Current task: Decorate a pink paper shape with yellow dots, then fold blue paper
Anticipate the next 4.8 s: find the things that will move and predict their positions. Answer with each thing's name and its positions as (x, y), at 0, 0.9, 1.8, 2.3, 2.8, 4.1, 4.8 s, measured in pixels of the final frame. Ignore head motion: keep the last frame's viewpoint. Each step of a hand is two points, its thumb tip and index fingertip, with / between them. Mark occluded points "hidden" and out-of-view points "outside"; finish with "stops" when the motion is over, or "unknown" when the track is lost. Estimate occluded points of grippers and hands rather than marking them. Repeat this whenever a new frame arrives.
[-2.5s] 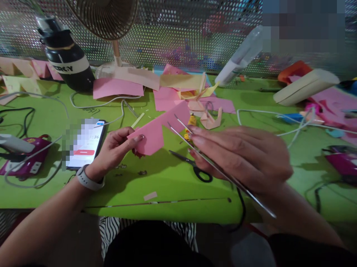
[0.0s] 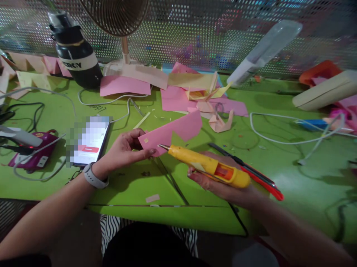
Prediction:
pink paper cutout: (170, 131) (173, 134) (173, 135) (158, 115) (154, 107) (153, 110) (155, 111)
metal tweezers: (172, 182) (172, 182) (172, 182) (172, 182) (172, 182) (198, 151) (197, 137)
yellow glue gun: (208, 165) (196, 166) (197, 167) (226, 137) (199, 130) stops
left hand: (157, 153)/(148, 148) (160, 157)/(152, 153) (159, 156)/(151, 154) (151, 141)/(142, 136) (147, 134)/(139, 129) (148, 135)/(142, 131) (149, 135)/(142, 131)
right hand: (187, 175)/(199, 177) (184, 173)/(196, 178) (185, 176)/(198, 180) (207, 148)/(215, 143) (174, 195)/(184, 184) (181, 150)/(179, 156) (178, 141)/(177, 136)

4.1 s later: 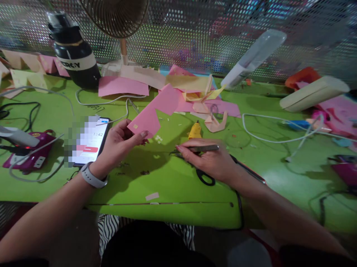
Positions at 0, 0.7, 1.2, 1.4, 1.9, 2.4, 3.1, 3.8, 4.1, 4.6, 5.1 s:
metal tweezers: (196, 149) (195, 136) (189, 137) (189, 135) (189, 136) (189, 145) (187, 147) (186, 150) (187, 148) (186, 153) (204, 148)
small yellow paper dot: hidden (161, 139) (161, 139) (161, 139) (161, 139) (159, 147) (159, 147) (158, 148) (158, 149) (157, 150) (163, 143)
right hand: (180, 149)/(177, 154) (177, 140)/(175, 135) (172, 141)/(171, 136) (173, 140)/(172, 136) (173, 139)/(172, 137) (172, 149)/(170, 144) (169, 151)/(167, 146) (169, 153)/(165, 149) (170, 153)/(167, 147) (169, 155)/(165, 153) (182, 150)/(178, 145)

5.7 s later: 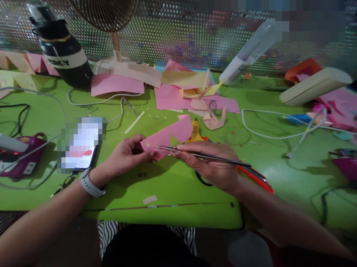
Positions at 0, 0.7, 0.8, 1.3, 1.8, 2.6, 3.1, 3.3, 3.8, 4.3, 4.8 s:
pink paper cutout: (168, 134) (166, 133) (166, 133) (163, 128) (163, 130) (170, 133) stops
metal tweezers: (203, 156) (203, 152) (203, 152) (206, 153) (204, 157) (194, 182) (195, 181) (195, 181) (197, 179) stops
right hand: (179, 155)/(175, 152) (179, 155)/(175, 147) (180, 154)/(176, 147) (180, 154)/(176, 147) (180, 153)/(175, 151) (177, 172)/(169, 167) (173, 171)/(170, 167) (174, 171)/(172, 168) (176, 170)/(173, 169) stops

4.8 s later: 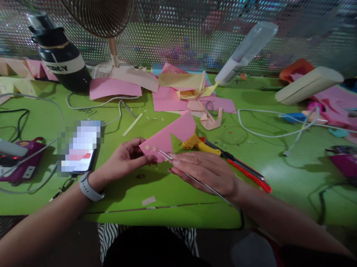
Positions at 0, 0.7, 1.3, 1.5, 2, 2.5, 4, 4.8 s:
pink paper cutout: (168, 133) (168, 133) (170, 136) (171, 139) (171, 141) (171, 141) (147, 114) (155, 124)
metal tweezers: (195, 179) (194, 179) (201, 165) (201, 153) (199, 151) (199, 153) (192, 188) (163, 182)
small yellow paper dot: (155, 148) (154, 149) (156, 152) (157, 153) (158, 154) (158, 153) hidden (141, 139)
left hand: (155, 160)/(155, 152) (156, 159)/(155, 152) (157, 162)/(157, 155) (160, 164)/(160, 157) (159, 167)/(160, 158) (158, 167)/(159, 158) (140, 138)/(137, 141) (148, 152)/(143, 145)
right hand: (173, 170)/(171, 170) (173, 171)/(171, 169) (177, 163)/(171, 160) (179, 156)/(178, 149) (178, 154)/(177, 149) (178, 155)/(176, 150) (172, 176)/(167, 174) (201, 149)/(200, 146)

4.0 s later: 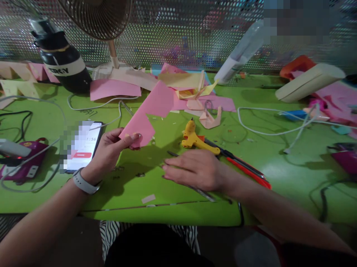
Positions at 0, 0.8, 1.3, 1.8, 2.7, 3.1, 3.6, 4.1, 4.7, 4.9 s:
pink paper cutout: (146, 113) (153, 123) (150, 121) (147, 123) (155, 131) stops
metal tweezers: (190, 185) (162, 179) stops
yellow glue gun: (196, 140) (193, 138) (217, 119) (227, 119) (188, 156) (187, 155) (187, 155) (187, 156) stops
small yellow paper dot: hidden (140, 139) (139, 137) (140, 140) (142, 145) stops
left hand: (139, 137)/(136, 140) (147, 150)/(142, 144) (145, 146)/(141, 142) (139, 139)/(137, 142) (150, 153)/(146, 148) stops
right hand: (171, 174)/(166, 172) (200, 147)/(199, 144) (216, 131)/(216, 125) (215, 132)/(211, 124) (175, 166)/(188, 166) (174, 166)/(189, 166) (174, 165)/(190, 166) (176, 166)/(191, 166) (178, 167)/(193, 168) (177, 167)/(194, 168)

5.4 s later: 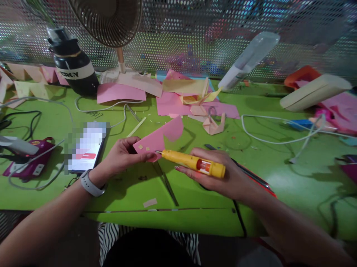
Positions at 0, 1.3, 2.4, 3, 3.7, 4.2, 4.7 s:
pink paper cutout: (160, 136) (147, 117) (147, 118) (148, 118) stops
metal tweezers: (167, 183) (152, 178) (185, 151) (186, 146) stops
yellow glue gun: (192, 162) (190, 135) stops
small yellow paper dot: (147, 148) (133, 132) (135, 133) (136, 133) stops
left hand: (154, 157)/(151, 151) (142, 139)/(136, 137) (142, 140)/(138, 135) (143, 139)/(139, 135) stops
right hand: (182, 171)/(199, 174) (167, 200)/(169, 198) (167, 161)/(165, 159) (169, 150)/(166, 144) (168, 150)/(165, 146) stops

